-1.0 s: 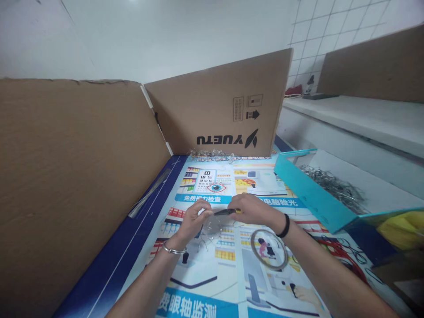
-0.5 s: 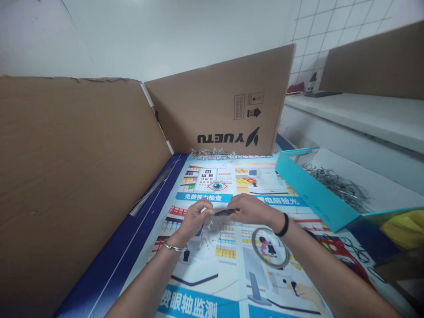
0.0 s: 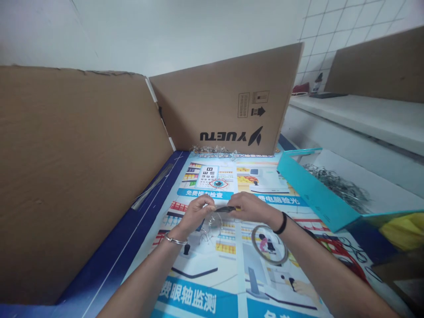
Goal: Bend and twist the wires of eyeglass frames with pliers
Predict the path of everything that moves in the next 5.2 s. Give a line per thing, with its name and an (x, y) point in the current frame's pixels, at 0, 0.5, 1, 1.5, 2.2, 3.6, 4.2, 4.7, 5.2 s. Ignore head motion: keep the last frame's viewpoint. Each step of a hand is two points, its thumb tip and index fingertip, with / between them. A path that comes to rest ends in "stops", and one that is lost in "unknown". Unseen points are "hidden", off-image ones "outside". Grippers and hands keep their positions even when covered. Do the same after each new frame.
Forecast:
pliers with yellow handles: (229, 208) (230, 204) (231, 202) (227, 206) (229, 201) (230, 199) (229, 200) (230, 199) (232, 197)
thin silver wire frame: (212, 224) (215, 215) (215, 214) (214, 213) (217, 215) stops
right hand: (229, 214)/(230, 214) (229, 210)/(233, 212) (229, 206)/(232, 207) (225, 210)/(230, 215) (224, 208)/(229, 212) (224, 206)/(227, 210) (223, 208)/(226, 211) (223, 207)/(226, 210) (225, 205)/(227, 207)

